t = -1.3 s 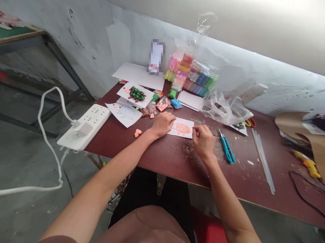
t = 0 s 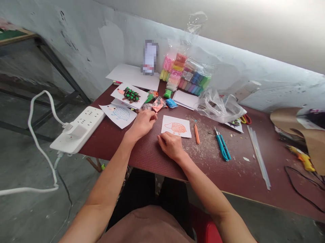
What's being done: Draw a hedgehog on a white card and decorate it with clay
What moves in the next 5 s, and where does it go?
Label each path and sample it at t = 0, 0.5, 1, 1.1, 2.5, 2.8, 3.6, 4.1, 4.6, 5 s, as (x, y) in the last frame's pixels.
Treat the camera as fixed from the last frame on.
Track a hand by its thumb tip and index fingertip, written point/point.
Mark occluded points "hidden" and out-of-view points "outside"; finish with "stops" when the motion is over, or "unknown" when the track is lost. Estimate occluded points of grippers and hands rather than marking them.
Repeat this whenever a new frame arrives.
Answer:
small bag of peach-pink clay: (158, 104) (158, 104) (158, 104) (158, 104) (167, 116) (169, 117) (168, 119) stops
left hand: (153, 120)/(157, 121) (152, 119)/(156, 118) (152, 121)/(155, 121) (152, 123)/(155, 120) (169, 110)/(168, 109) (174, 112)/(171, 113) (169, 115)/(169, 114) (169, 117)/(170, 114) (169, 116)/(167, 112) (171, 118)/(169, 116)
right hand: (157, 136)/(160, 142) (166, 130)/(164, 133) (164, 126)/(163, 129) (164, 124)/(161, 124) (174, 114)/(174, 122) (177, 113)/(176, 119) (171, 121)/(173, 120) (166, 122)/(167, 123) (171, 120)/(172, 121) (172, 120)/(171, 123)

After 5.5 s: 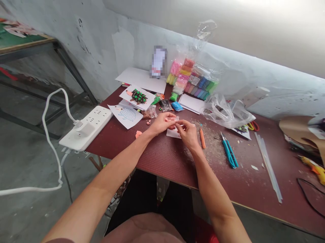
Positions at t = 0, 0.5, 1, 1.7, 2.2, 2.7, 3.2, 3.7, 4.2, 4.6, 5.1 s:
small bag of peach-pink clay: (173, 122) (174, 122) (173, 122) (174, 121) (166, 114) (157, 108) stops
small bag of blue clay: (177, 107) (177, 107) (177, 107) (177, 107) (177, 107) (177, 107) (177, 104) (181, 104) (174, 119) stops
left hand: (180, 122)/(176, 118) (183, 123)/(174, 121) (183, 121)/(175, 121) (177, 122)/(174, 118) (159, 111)/(162, 110) (164, 118)/(166, 120) (167, 116)/(170, 119) (169, 115)/(173, 109) (179, 121)/(174, 116) (181, 118)/(175, 117) (177, 119)/(175, 116)
right hand: (174, 123)/(173, 125) (176, 121)/(179, 125) (175, 123)/(176, 125) (178, 122)/(179, 125) (186, 120)/(184, 121) (181, 115)/(179, 113) (182, 109)/(180, 108) (182, 106)/(180, 108) (180, 117)/(181, 121) (181, 115)/(183, 122) (179, 121)/(180, 121)

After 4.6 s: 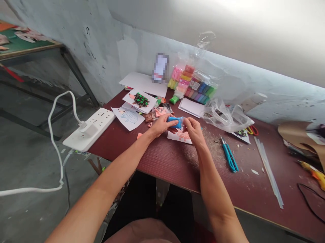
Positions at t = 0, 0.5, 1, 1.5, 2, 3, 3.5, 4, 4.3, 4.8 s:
left hand: (181, 121)/(176, 120) (177, 122)/(176, 119) (177, 122)/(179, 118) (180, 120)/(177, 118) (179, 119)/(176, 119) (176, 120)/(176, 117) (179, 120)/(176, 123) (177, 120)/(174, 125) (176, 120)/(173, 124) (175, 122)/(174, 125)
right hand: (182, 118)/(183, 125) (180, 124)/(181, 124) (178, 124)/(180, 127) (180, 122)/(182, 127) (178, 122)/(179, 126) (175, 123)/(178, 126) (174, 122)/(179, 128) (175, 122)/(179, 128) (175, 120)/(178, 127) (176, 124)/(177, 129)

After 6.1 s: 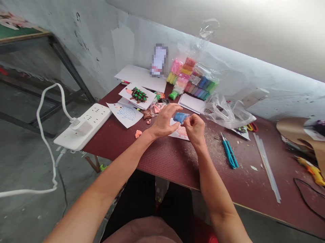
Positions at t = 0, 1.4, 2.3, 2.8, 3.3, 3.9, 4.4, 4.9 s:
small bag of blue clay: (180, 117) (177, 119) (175, 121) (173, 118) (172, 121) (170, 119) (162, 117) (155, 115)
small piece of blue clay: hidden hidden hidden hidden hidden (181, 124) (193, 114) (184, 126)
left hand: (178, 121)/(182, 113) (174, 122)/(177, 116) (181, 119)/(175, 119) (177, 118)/(175, 116) (182, 120)/(175, 120) (174, 122)/(174, 119) (161, 115)/(163, 116) (188, 124)/(184, 126)
right hand: (186, 118)/(188, 125) (179, 123)/(181, 120) (175, 124)/(177, 127) (174, 121)/(176, 122) (176, 123)/(175, 124) (174, 125)/(176, 126) (194, 114)/(192, 113) (178, 125)/(181, 125)

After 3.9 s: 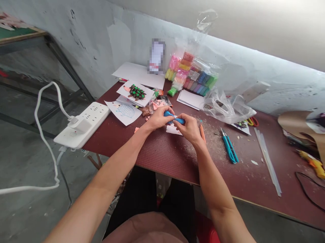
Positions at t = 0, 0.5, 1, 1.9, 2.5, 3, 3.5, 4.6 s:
small bag of peach-pink clay: (158, 104) (158, 104) (158, 104) (158, 104) (158, 104) (158, 104) (165, 107) (170, 108)
small bag of blue clay: (169, 115) (161, 113) (154, 112) stops
small piece of blue clay: (180, 121) (193, 110) (184, 122) (178, 120) (182, 119) (181, 117) (159, 118) hidden
left hand: (173, 118)/(173, 116) (160, 112)/(163, 113) (187, 120)/(184, 122) (184, 112)/(176, 121) (185, 117)/(180, 122) (184, 117)/(182, 118) (167, 107)/(172, 104) (175, 105)/(171, 109)
right hand: (173, 122)/(175, 123) (193, 110)/(191, 109) (177, 122)/(180, 122) (177, 121)/(180, 121) (179, 121)/(181, 119) (182, 119)/(181, 119) (181, 119)/(179, 118) (175, 111)/(178, 111)

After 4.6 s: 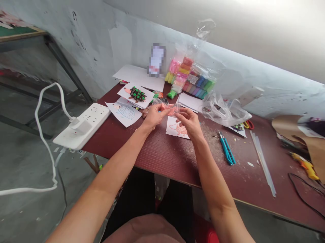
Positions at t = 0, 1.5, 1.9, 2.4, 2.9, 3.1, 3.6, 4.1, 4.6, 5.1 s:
small bag of peach-pink clay: (170, 110) (173, 114) (171, 116) (173, 117) (172, 117) (171, 115) (172, 112) (165, 111) stops
small piece of peach-pink clay: hidden hidden hidden hidden hidden (176, 119) (191, 113) (183, 117) stops
left hand: (175, 107)/(170, 111) (178, 111)/(171, 117) (175, 112)/(171, 117) (177, 117)/(174, 119) (176, 118)/(171, 120) (175, 116)/(172, 119) (171, 111)/(169, 113) (164, 108)/(166, 108) (165, 114)/(170, 110) (161, 115)/(164, 115)
right hand: (175, 113)/(177, 113) (178, 116)/(178, 115) (171, 120)/(171, 118) (175, 121)/(175, 122) (174, 122)/(174, 125) (174, 120)/(175, 125) (191, 110)/(190, 116) (182, 114)/(182, 117) (184, 113)/(183, 114) (182, 117)/(180, 116)

